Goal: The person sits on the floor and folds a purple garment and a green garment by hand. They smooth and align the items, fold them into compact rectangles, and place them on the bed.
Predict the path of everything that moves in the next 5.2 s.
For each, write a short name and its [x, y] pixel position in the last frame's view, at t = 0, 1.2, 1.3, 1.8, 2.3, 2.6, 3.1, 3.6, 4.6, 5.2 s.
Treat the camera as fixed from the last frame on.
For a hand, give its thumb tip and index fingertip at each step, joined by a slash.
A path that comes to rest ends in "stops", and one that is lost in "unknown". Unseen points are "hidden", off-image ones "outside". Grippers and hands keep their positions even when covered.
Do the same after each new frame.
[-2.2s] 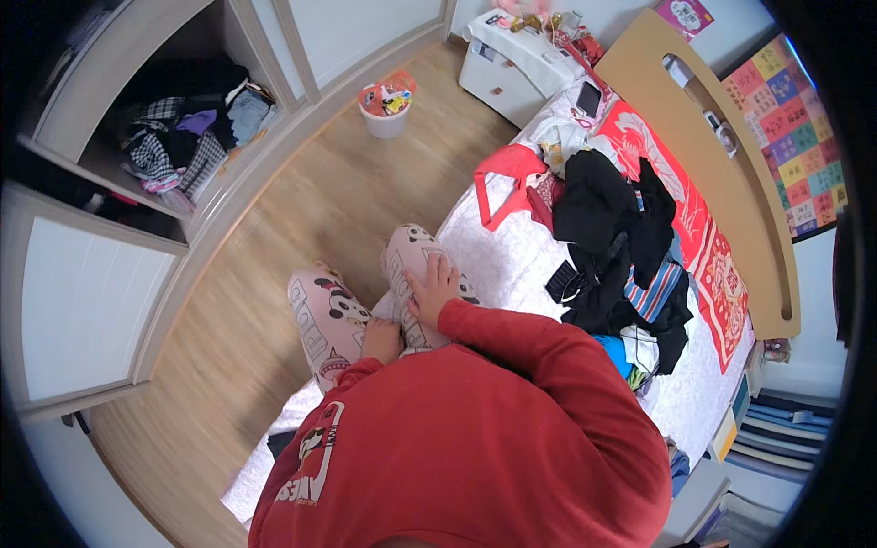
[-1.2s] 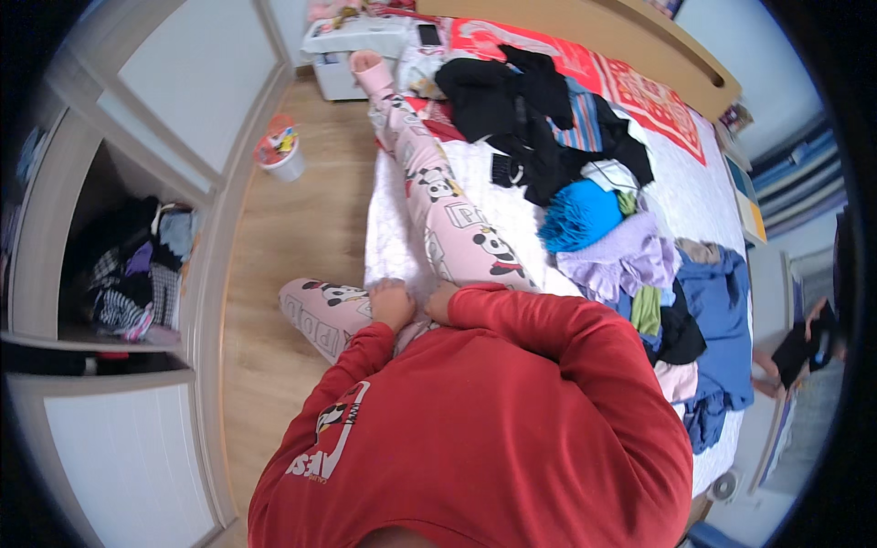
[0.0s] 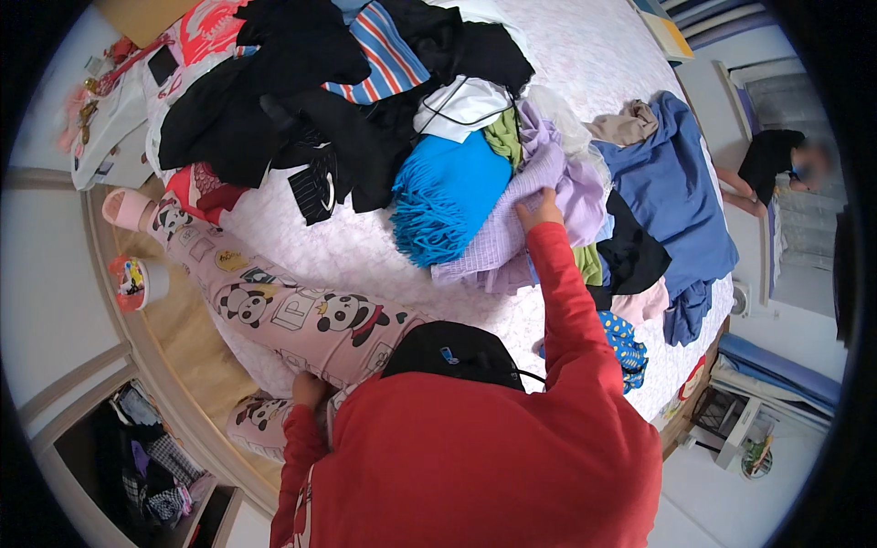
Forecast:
lilac smocked top: [528, 212] [267, 396] [259, 406] [172, 438] [209, 381] [227, 349] [249, 331] [202, 417] outside outside
left hand: [323, 381]/[317, 382] [302, 383]/[287, 376] [308, 388]/[293, 379] [227, 385]/[218, 381] [287, 424]/[272, 416] [313, 367]/[299, 354] [312, 383]/[291, 368] [257, 441]/[250, 434] [157, 543]/outside [176, 546]/outside
right hand: [526, 198]/[544, 191] [301, 362]/[285, 340] [289, 354]/[273, 335] [174, 35]/[185, 22] [373, 227]/[352, 200] [381, 293]/[359, 277] [362, 270]/[352, 263] [293, 255]/[269, 269] [59, 396]/[49, 365] [67, 420]/[60, 412]

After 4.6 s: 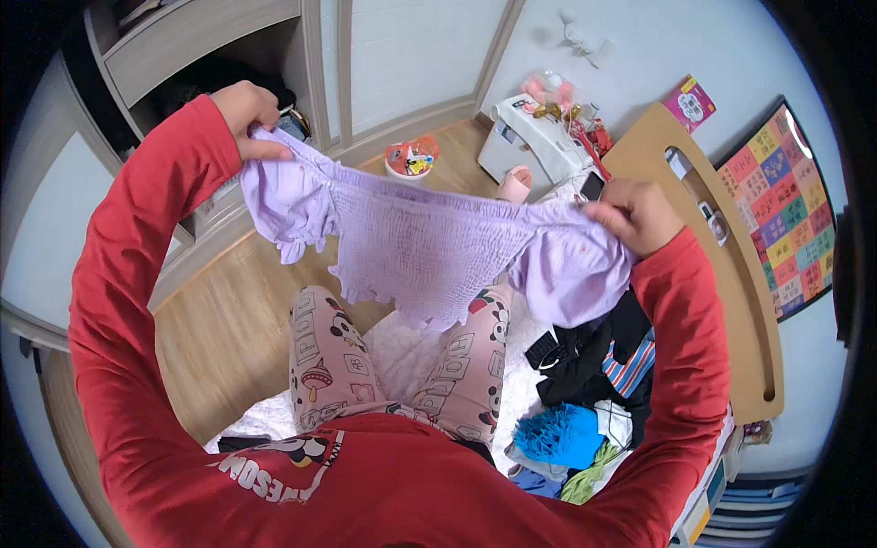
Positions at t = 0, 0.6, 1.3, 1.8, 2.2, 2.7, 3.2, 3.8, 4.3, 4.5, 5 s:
lilac smocked top: [425, 247] [410, 247] [393, 211] [326, 306] [397, 286] [448, 258] [454, 290] [505, 323] [652, 217] [587, 264] [492, 322]
left hand: [279, 154]/[259, 129] [284, 191]/[268, 158] [248, 119]/[265, 109] [348, 133]/[339, 104] [447, 216]/[461, 161] [418, 261]/[420, 233] [417, 262]/[436, 237] [408, 326]/[413, 303] [554, 202]/[552, 184] [495, 259]/[503, 250] [474, 383]/[488, 374]
right hand: [593, 217]/[605, 215] [581, 214]/[579, 203] [566, 190]/[563, 170] [448, 312]/[414, 291] [475, 231]/[461, 212] [528, 223]/[523, 205] [610, 276]/[607, 248] [609, 277]/[612, 255] [725, 261]/[732, 236] [581, 368]/[582, 349] [483, 413]/[497, 370]

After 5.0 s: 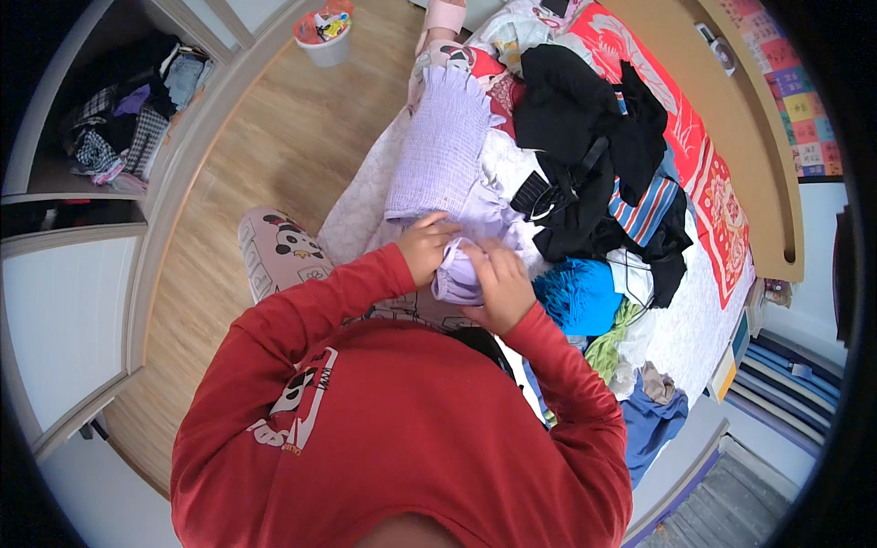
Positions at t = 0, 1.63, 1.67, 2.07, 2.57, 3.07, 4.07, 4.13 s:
lilac smocked top: [449, 185] [444, 178] [440, 179] [446, 170] [444, 182] [438, 180] [494, 150] [498, 143]
left hand: [449, 264]/[463, 248] [409, 224]/[414, 199] [412, 231]/[409, 199] [427, 230]/[410, 188] [392, 201]/[381, 178] [383, 177]/[385, 159] [452, 135]/[451, 111] [451, 133]/[454, 106]
right hand: [465, 302]/[466, 249] [455, 168]/[451, 153] [444, 168]/[441, 154] [439, 154]/[431, 143] [449, 257]/[428, 220] [446, 222]/[430, 199] [505, 165]/[501, 146] [510, 165]/[510, 140]

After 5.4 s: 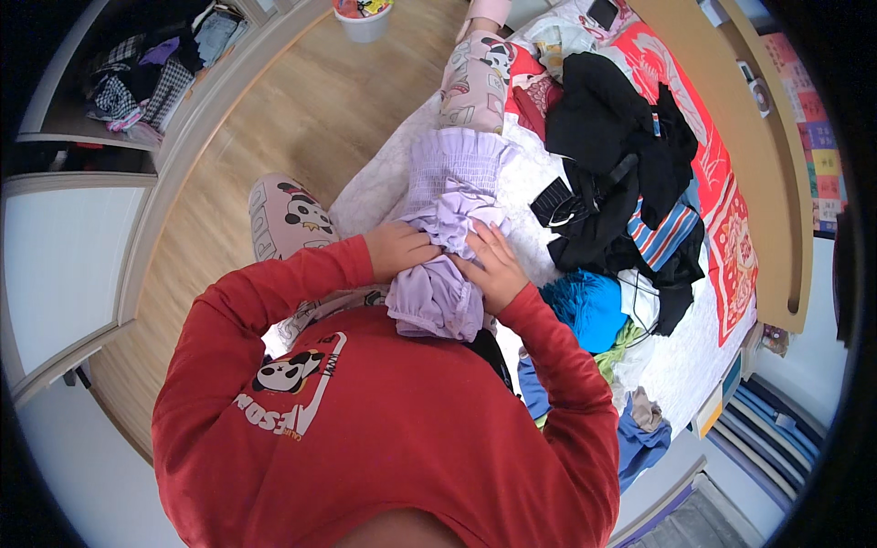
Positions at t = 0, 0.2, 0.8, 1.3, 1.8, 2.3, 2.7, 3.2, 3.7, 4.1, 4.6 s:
lilac smocked top: [449, 230] [455, 231] [454, 235] [451, 235] [453, 236] [450, 215] [442, 213] [453, 264] [520, 161] [531, 169] [523, 164]
left hand: [418, 264]/[434, 252] [416, 263]/[433, 253] [416, 271]/[425, 253] [425, 270]/[428, 264] [448, 259]/[461, 241] [429, 213]/[428, 202] [420, 209]/[426, 205] [438, 258]/[466, 227] [446, 201]/[456, 184] [509, 209]/[534, 185] [494, 202]/[512, 189]
right hand: [481, 273]/[455, 251] [503, 259]/[522, 215] [478, 239]/[477, 221] [510, 219]/[507, 182] [475, 256]/[474, 224] [477, 223]/[483, 217] [467, 217]/[482, 182] [477, 278]/[471, 221] [541, 181]/[535, 167] [527, 188]/[537, 178] [515, 161]/[525, 146]

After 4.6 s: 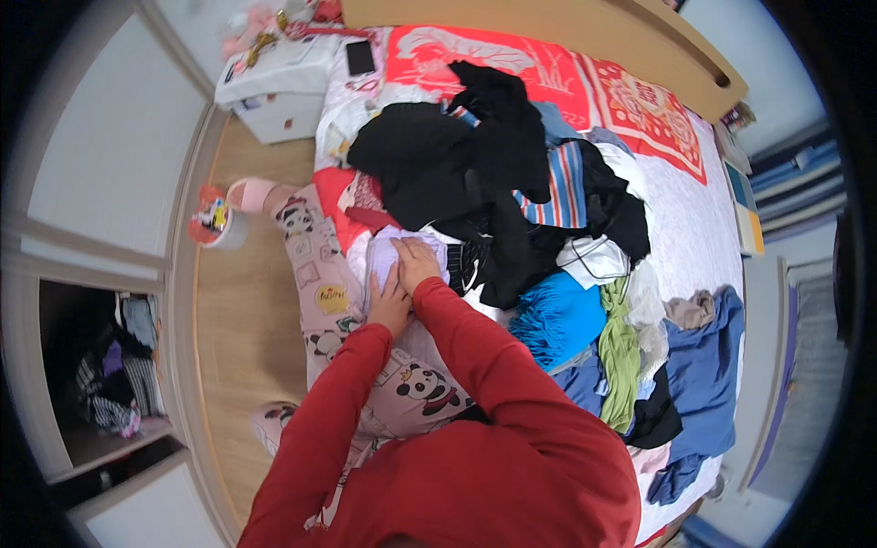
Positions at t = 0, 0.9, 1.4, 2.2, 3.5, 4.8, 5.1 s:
green puff-sleeve top: [618, 353] [618, 353] [620, 344] [554, 408] hidden hidden hidden
left hand: [412, 307]/[416, 284] [360, 358]/[366, 349] [357, 360]/[364, 350] [360, 342]/[393, 321] unknown
right hand: [397, 262]/[394, 244] [520, 306]/[524, 288] [603, 327]/[608, 325] [434, 434]/[424, 419] [82, 429]/[74, 404] [112, 490]/[107, 472] [165, 440]/[147, 421]

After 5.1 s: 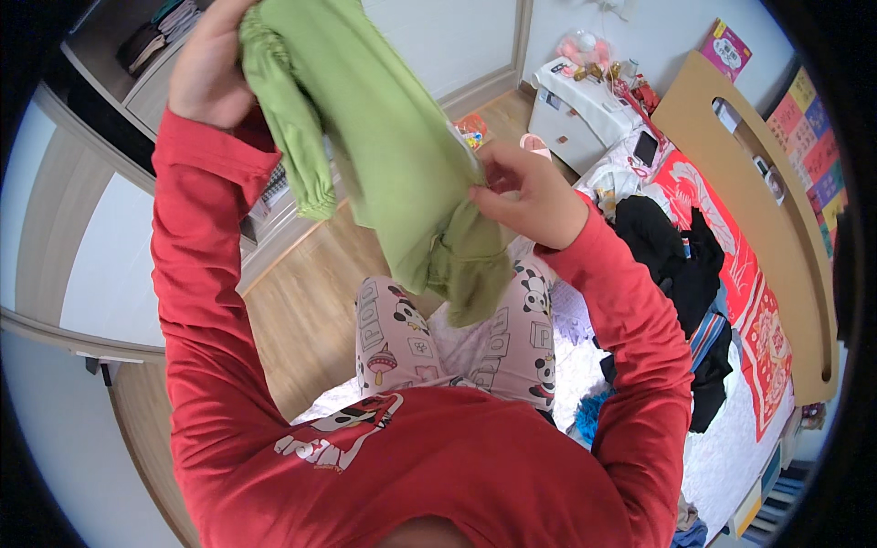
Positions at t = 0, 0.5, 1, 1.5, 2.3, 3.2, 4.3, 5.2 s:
green puff-sleeve top: [384, 151] [364, 192] [407, 188] [403, 222] [458, 271] [424, 270] [393, 244] [411, 221]
left hand: outside [189, 18]/[218, 18] [233, 81]/[254, 79] [281, 186]/[287, 190] [448, 245]/[461, 209] [365, 192]/[369, 193] [335, 177]/[345, 175] [306, 176]/[321, 174]
right hand: [474, 197]/[466, 175] [503, 273]/[506, 240] [565, 178]/[556, 157] [580, 153]/[567, 154] [461, 249]/[455, 220] [475, 307]/[472, 289] [461, 270]/[454, 268] [548, 214]/[535, 193]

